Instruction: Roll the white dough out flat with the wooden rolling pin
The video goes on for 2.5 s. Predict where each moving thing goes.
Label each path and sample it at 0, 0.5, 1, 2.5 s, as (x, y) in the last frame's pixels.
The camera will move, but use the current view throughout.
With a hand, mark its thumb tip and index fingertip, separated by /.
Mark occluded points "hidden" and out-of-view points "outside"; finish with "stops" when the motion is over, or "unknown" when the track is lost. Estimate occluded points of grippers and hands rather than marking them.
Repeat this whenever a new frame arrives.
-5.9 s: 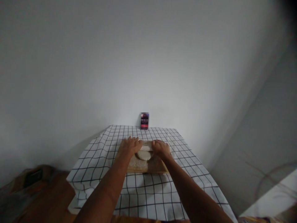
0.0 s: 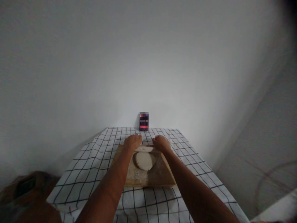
wooden rolling pin: (147, 149) (147, 148) (146, 147) (148, 157)
right hand: (154, 139)/(155, 142) (154, 137)/(155, 140) (153, 137)/(154, 138) (157, 153)/(155, 154)

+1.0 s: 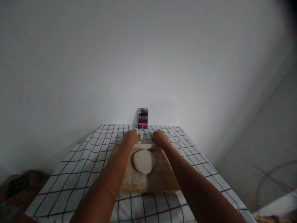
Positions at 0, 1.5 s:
wooden rolling pin: (145, 146) (147, 158)
left hand: (139, 134)/(136, 135) (140, 155)/(138, 151)
right hand: (153, 136)/(153, 136) (158, 153)/(155, 153)

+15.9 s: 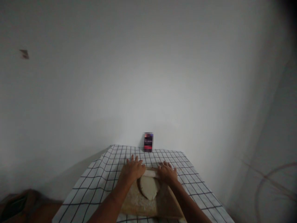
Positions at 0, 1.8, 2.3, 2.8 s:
wooden rolling pin: (151, 173) (150, 182) (149, 175) (150, 177)
left hand: (142, 166)/(142, 163) (143, 179)/(143, 175) (141, 167)/(143, 167) (143, 170)/(144, 171)
right hand: (159, 168)/(159, 165) (159, 177)/(157, 176) (157, 166)/(156, 170) (159, 172)/(157, 172)

